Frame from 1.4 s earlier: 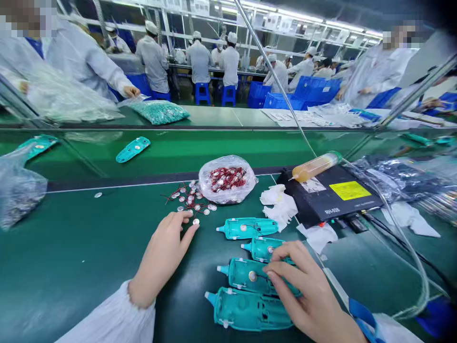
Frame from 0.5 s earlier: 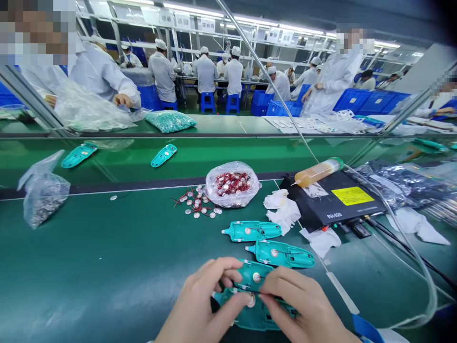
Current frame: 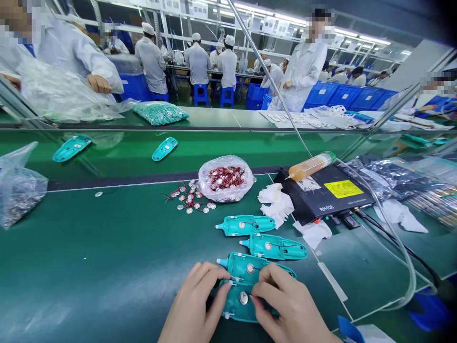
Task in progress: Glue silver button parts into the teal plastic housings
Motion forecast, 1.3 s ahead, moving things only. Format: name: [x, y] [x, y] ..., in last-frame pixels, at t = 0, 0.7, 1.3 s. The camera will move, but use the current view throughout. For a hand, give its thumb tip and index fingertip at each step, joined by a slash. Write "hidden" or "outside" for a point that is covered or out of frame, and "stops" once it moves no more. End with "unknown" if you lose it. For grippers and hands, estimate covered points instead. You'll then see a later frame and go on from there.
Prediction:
right hand: [262, 291]/[257, 302] [260, 289]/[252, 298] [259, 301]/[247, 302]

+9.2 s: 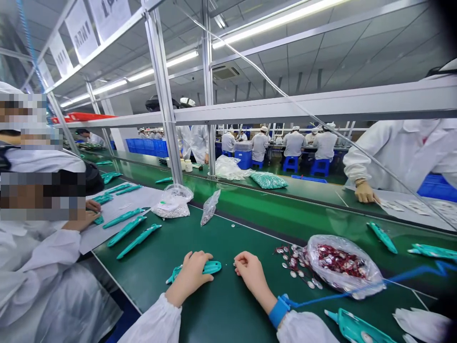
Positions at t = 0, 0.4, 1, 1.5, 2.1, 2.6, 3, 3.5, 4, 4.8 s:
teal plastic housing: [195, 271] [202, 271] [207, 270] [155, 244] [88, 239] [149, 236] [160, 244] [165, 250] stops
left hand: [207, 276]/[214, 259] [211, 274]/[222, 266] [219, 267]/[226, 270] [179, 247]/[179, 244] [125, 231]/[122, 227] [169, 238]/[170, 234] [174, 250]/[183, 242] [180, 247]/[184, 236] [185, 237]/[180, 240] [169, 247]/[172, 250]
right hand: [232, 255]/[233, 262] [231, 256]/[231, 259] [234, 260]/[231, 266] [232, 267]/[230, 273] [231, 269]/[229, 278] stops

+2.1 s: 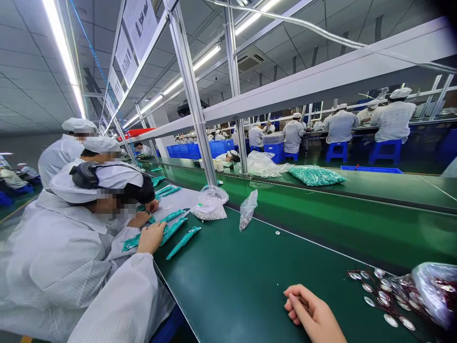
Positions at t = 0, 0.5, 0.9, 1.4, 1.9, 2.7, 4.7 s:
teal plastic housing: [143, 238] [191, 239] [202, 249] [207, 256] [207, 256] [209, 257] hidden
left hand: [171, 231]/[168, 227] [209, 240]/[210, 236] [216, 255]/[224, 246] [222, 252]/[224, 240] [225, 241]/[221, 243] [211, 252]/[214, 254] outside

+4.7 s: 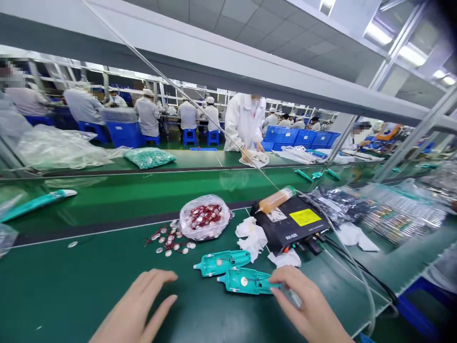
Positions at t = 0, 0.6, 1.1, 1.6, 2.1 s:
left hand: [183, 292]/[188, 274] [214, 273]/[215, 254] stops
right hand: [273, 292]/[268, 290] [270, 302]/[267, 268] [261, 299]/[261, 268] [251, 302]/[245, 282] [249, 307]/[242, 286]

